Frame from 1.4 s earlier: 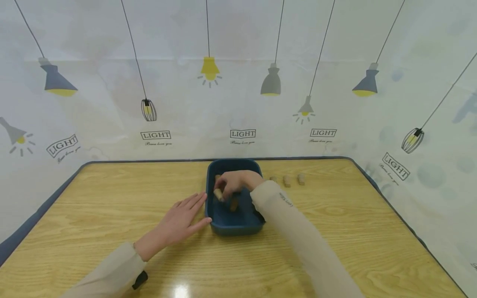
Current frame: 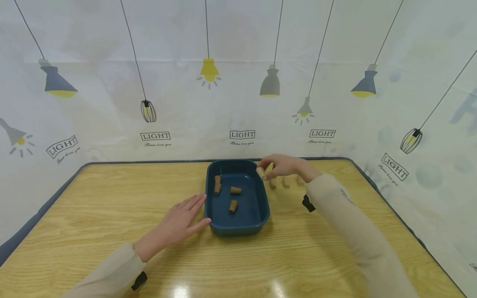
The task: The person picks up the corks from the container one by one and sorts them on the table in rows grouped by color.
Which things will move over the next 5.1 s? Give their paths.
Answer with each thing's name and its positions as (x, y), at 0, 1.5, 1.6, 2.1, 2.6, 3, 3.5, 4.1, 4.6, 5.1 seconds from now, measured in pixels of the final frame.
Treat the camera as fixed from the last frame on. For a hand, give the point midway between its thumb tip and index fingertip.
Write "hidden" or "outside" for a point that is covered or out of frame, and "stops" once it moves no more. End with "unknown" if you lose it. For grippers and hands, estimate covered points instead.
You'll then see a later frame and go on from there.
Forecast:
light beige cork: (261, 172) (315, 186) (315, 185) (317, 185) (315, 181) stops
right hand: (260, 173) (310, 182) (311, 183) (314, 182) (312, 178) (312, 179) (312, 178) (299, 162) (268, 153) (236, 156)

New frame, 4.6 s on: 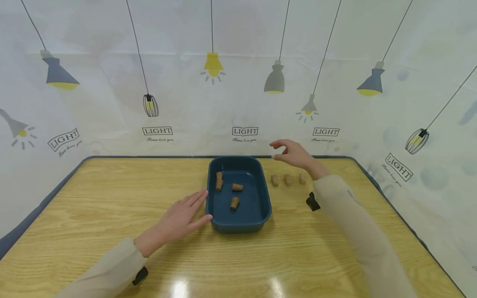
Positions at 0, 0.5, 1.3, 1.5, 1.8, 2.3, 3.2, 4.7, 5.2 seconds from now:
dark brown cork: (219, 185) (219, 185) (219, 185) (219, 185) (219, 185) (219, 185) (224, 173) (254, 176) (272, 180)
right hand: (271, 151) (238, 153) (220, 169) (221, 174) (221, 178) (220, 182) (225, 172) (254, 176) (270, 178)

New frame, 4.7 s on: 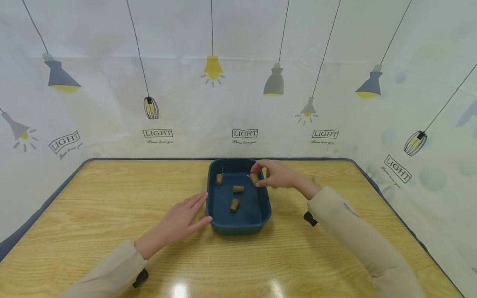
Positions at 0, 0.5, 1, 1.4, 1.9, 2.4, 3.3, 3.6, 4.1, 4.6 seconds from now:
dark brown cork: (254, 178) (271, 181) (277, 192) (278, 198) stops
right hand: (253, 178) (269, 180) (275, 189) (277, 193) (278, 196) (278, 189) (237, 162) (226, 163) (224, 171) (220, 176)

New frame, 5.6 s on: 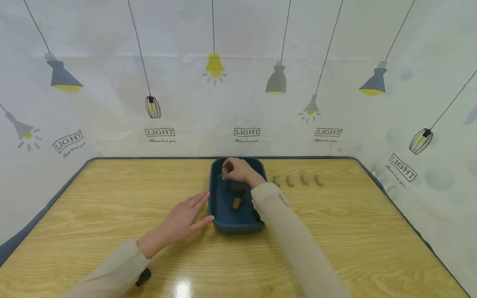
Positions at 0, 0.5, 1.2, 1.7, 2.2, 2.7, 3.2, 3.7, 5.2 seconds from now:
dark brown cork: (225, 172) (234, 162) (246, 165) (254, 171) (268, 172) (285, 176) (294, 187) (295, 196) (296, 199)
right hand: (225, 171) (233, 162) (244, 165) (252, 170) (265, 172) (282, 175) (290, 185) (292, 193) (283, 173)

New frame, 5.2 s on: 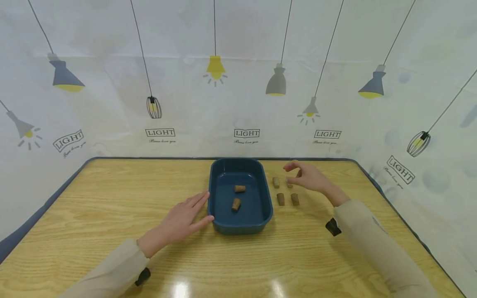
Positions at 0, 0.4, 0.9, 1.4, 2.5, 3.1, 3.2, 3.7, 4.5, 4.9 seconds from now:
dark brown cork: (240, 189) (240, 189) (240, 189) (240, 189) (239, 189) (230, 168) (231, 166) (254, 160) (280, 166) (293, 176)
right hand: (282, 174) (259, 166) (233, 168) (228, 176) (236, 186) (228, 167) (229, 165) (249, 157) (276, 163) (288, 172)

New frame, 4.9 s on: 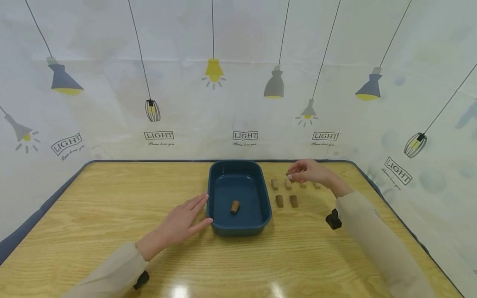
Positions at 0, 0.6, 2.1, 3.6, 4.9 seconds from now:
dark brown cork: (291, 178) (305, 193) (310, 199) hidden (308, 201)
right hand: (287, 173) (299, 187) (305, 195) (255, 174) (221, 184)

